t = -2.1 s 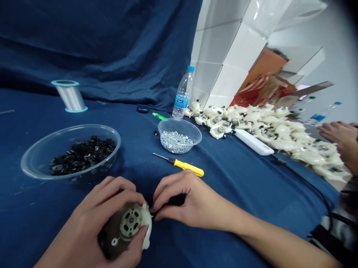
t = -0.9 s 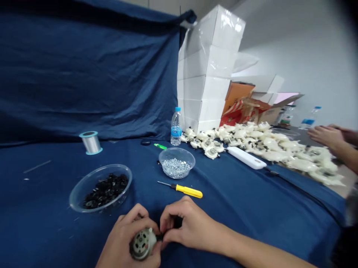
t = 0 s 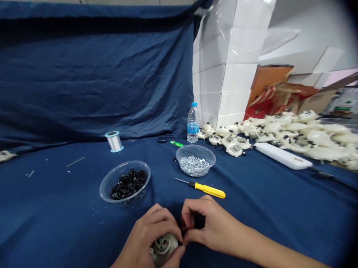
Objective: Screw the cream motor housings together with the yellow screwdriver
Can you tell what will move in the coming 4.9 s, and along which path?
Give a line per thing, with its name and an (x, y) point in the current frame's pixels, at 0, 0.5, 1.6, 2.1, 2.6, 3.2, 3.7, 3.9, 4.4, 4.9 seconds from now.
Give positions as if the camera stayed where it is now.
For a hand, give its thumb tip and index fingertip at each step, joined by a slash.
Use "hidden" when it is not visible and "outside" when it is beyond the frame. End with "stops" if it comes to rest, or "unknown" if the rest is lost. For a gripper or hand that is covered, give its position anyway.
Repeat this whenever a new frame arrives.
small black plastic part: hidden hidden (178, 242) (174, 235) (171, 236) stops
small silver screw: hidden hidden (185, 218) (176, 227) (171, 233) (171, 234) (172, 235) (172, 234) (172, 235) (173, 236)
left hand: (176, 248)/(183, 247) (179, 245)/(181, 251) (172, 250)/(175, 230) (171, 249)/(171, 224) (166, 243)/(169, 221) (169, 241)/(170, 223) (168, 244)/(168, 229) (168, 247)/(170, 227) (165, 248)/(171, 228) (164, 249)/(170, 225)
right hand: (184, 246)/(188, 231) (186, 157)/(188, 156) (186, 232)/(182, 212) (179, 241)/(173, 222) (173, 250)/(170, 227) (173, 250)/(174, 225) (175, 249)/(175, 225) (174, 241)/(175, 222) (176, 250)/(175, 223) (177, 255)/(172, 229)

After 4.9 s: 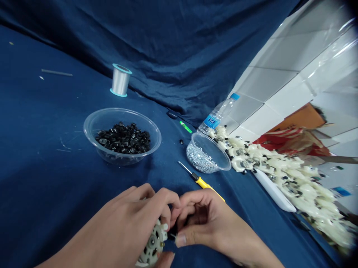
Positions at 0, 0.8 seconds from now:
right hand: outside/(172, 224) (175, 251)/(174, 217)

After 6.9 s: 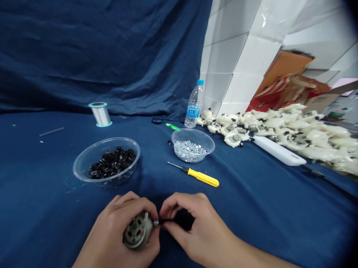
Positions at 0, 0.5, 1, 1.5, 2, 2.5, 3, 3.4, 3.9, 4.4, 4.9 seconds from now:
cream motor housing: (137, 231) (140, 228) (140, 229) (141, 226) (141, 225) (143, 230) (147, 227) stops
yellow screwdriver: (196, 175) (196, 175) (196, 175) (196, 175) (196, 175) (201, 176) (174, 201) (173, 200) (173, 199) (171, 199) (169, 198)
small silver screw: (157, 223) hidden hidden hidden (155, 221) (154, 224) (153, 224) (147, 225) stops
left hand: (151, 225)/(157, 223) (147, 226)/(154, 217) (146, 228)/(156, 218) (147, 227)/(155, 221) (149, 226)/(155, 220) (146, 230)/(152, 223) (146, 227)/(151, 214) (144, 229)/(149, 218) (144, 228)/(149, 219) (146, 227)/(152, 214) (146, 227)/(152, 217)
right hand: (168, 225)/(160, 220) (165, 224)/(149, 234) (165, 222)/(150, 232) (160, 220)/(147, 237) (167, 214)/(160, 210) (205, 176)/(192, 174) (193, 200)/(180, 213) (190, 197)/(171, 209) (191, 202)/(183, 215) (183, 203)/(185, 210) (175, 198)/(177, 198)

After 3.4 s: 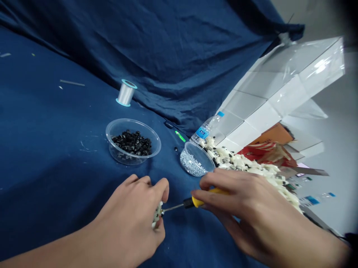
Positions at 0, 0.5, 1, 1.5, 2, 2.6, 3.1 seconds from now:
yellow screwdriver: (199, 199) (196, 199) (194, 198) (194, 197) (192, 193) (195, 197) (198, 201)
right hand: (216, 202)/(193, 206) (212, 206)/(204, 214) (203, 205)/(208, 211) (198, 199)/(201, 199) (193, 196)/(200, 196) (198, 203)/(207, 208) (202, 202)/(203, 206)

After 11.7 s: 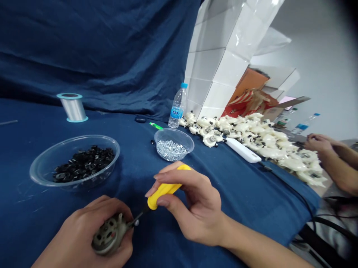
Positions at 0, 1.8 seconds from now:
yellow screwdriver: (158, 197) (200, 195)
right hand: (161, 199)/(158, 180) (190, 193)/(196, 175)

